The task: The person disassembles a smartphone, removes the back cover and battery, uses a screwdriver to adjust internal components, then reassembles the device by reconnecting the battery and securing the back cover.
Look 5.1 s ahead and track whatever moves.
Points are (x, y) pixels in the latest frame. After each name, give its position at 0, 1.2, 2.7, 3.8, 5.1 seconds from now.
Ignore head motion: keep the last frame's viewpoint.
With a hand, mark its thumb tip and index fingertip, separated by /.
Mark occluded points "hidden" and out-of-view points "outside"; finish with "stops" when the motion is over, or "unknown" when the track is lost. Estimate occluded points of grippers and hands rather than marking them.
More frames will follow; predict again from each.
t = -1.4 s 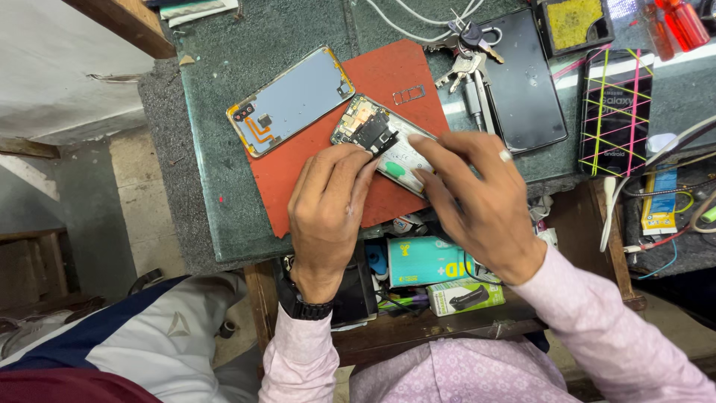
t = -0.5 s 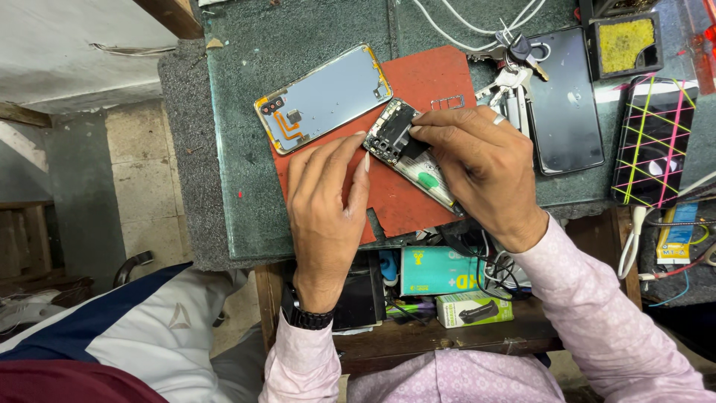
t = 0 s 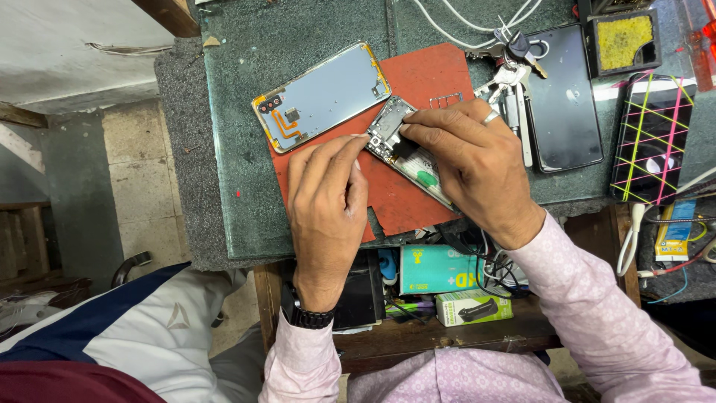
precision screwdriver with red cap: (511, 109) (511, 109) (514, 53) (496, 66) (493, 86)
left hand: (355, 165)/(360, 138) (407, 172)/(396, 130) (414, 169)/(396, 128) stops
right hand: (427, 143)/(406, 125) (521, 120)/(546, 111) (504, 78)/(506, 64) (471, 79)/(561, 12) (466, 91)/(523, 51)

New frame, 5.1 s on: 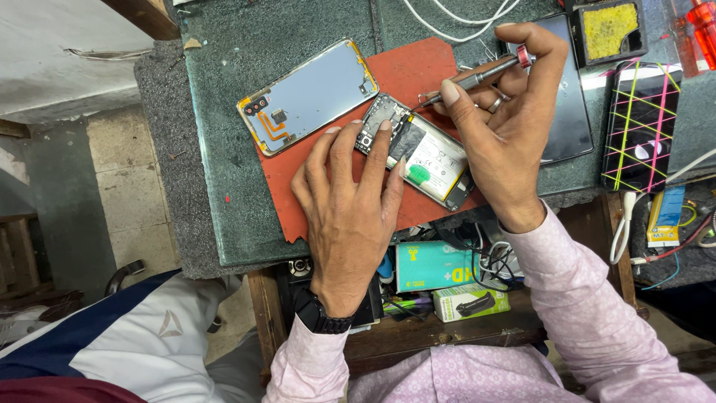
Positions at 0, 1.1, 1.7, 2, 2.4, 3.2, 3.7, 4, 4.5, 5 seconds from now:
precision screwdriver with red cap: (475, 78) (418, 85) (417, 99) (418, 98) (421, 69) (343, 70) (453, 43) (449, 60) stops
right hand: (449, 83)/(503, 42) (408, 82)/(403, 35) (427, 85)/(404, 52) (419, 86)/(407, 54) (409, 84)/(410, 13) (342, 83)/(347, 35) (424, 53)/(477, 6) (432, 61)/(481, 39) (429, 68)/(475, 45) (433, 67)/(480, 37)

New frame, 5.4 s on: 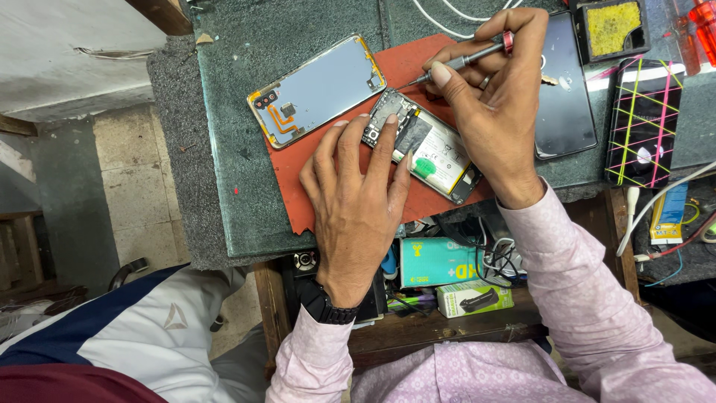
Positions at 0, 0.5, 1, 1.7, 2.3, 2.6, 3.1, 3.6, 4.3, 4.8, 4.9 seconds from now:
precision screwdriver with red cap: (456, 64) (449, 66) (397, 65) (399, 66) (390, 70) (391, 51) (322, 85) (427, 63) (438, 106) (438, 114) (436, 120)
right hand: (437, 66)/(485, 39) (435, 72)/(476, 38) (388, 70)/(379, 27) (399, 49)/(382, 31) (397, 52)/(370, 35) (388, 67)/(380, 14) (326, 97)/(324, 52) (400, 81)/(443, 19) (422, 122)/(456, 71) (419, 130)/(460, 76) (420, 135)/(458, 81)

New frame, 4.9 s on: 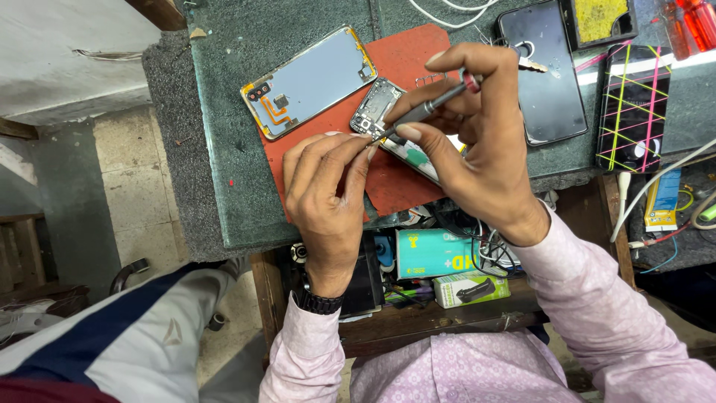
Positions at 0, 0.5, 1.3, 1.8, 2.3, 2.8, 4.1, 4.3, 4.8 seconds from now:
precision screwdriver with red cap: (424, 110) (405, 134) (407, 124) (394, 126) (391, 126) (391, 123) (387, 116) (387, 115) (401, 108)
left hand: (370, 150)/(363, 138) (371, 153)/(366, 138) (358, 149)/(356, 138) (347, 145)/(345, 132) (354, 146)/(347, 133) (353, 145)/(347, 131) (354, 149)/(347, 135) (357, 150)/(350, 137) (361, 151)/(352, 137)
right hand: (409, 125)/(444, 70) (397, 143)/(409, 102) (406, 133)/(409, 92) (394, 137)/(381, 91) (388, 139)/(379, 91) (400, 134)/(363, 84) (372, 139)/(354, 106) (383, 122)/(380, 65) (383, 118)/(413, 59)

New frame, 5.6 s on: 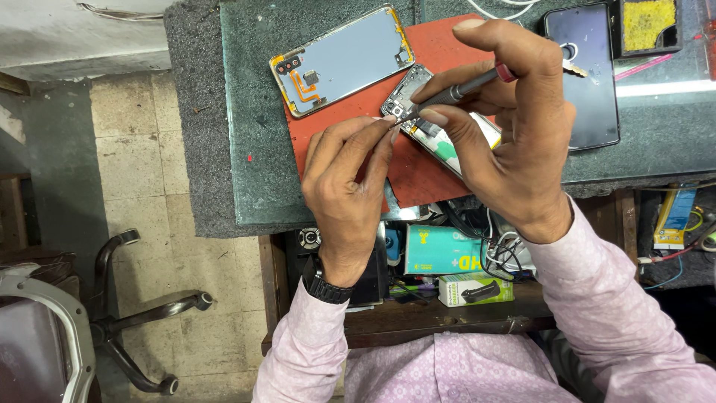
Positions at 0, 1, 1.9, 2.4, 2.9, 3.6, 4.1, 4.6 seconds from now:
precision screwdriver with red cap: (456, 92) (446, 97) (405, 82) (393, 73) (391, 79) (388, 86) (344, 50) (483, 29)
left hand: (393, 136)/(386, 120) (393, 137)/(383, 115) (406, 140)/(361, 85) (406, 139)/(361, 83) (405, 139)/(360, 83) (403, 137)/(360, 85) (357, 132)/(319, 108) (375, 129)/(355, 94)
right hand: (428, 104)/(478, 40) (429, 104)/(467, 46) (403, 94)/(392, 39) (412, 90)/(378, 43) (396, 90)/(375, 65) (385, 88)/(360, 59) (351, 58)/(355, 10) (474, 38)/outside

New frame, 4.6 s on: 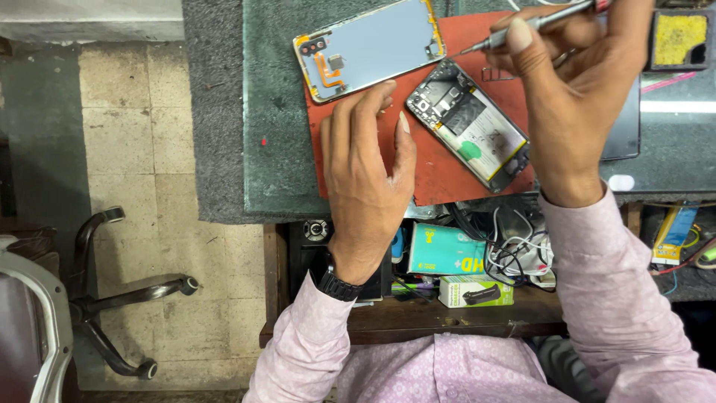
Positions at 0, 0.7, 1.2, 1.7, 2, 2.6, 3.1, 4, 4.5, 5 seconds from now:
precision screwdriver with red cap: (526, 27) (491, 61) (493, 61) (493, 60) (455, 63) hidden hidden (463, 53) outside hidden
left hand: (402, 121)/(387, 83) (409, 132)/(404, 104) (409, 130)/(405, 104) (410, 129)/(404, 103) (409, 127)/(405, 101) (409, 128)/(404, 102) (409, 129)/(405, 103) (410, 129)/(408, 106) (408, 128)/(405, 99) (385, 127)/(380, 106)
right hand: (516, 36)/outside (479, 62)/(524, 17) (482, 61)/(526, 22) (481, 65)/(526, 25) (447, 70)/(476, 19) (456, 53)/(447, 19) (442, 50)/(442, 20) (484, 30)/(497, 22) (498, 1)/outside (444, 44)/(433, 8)

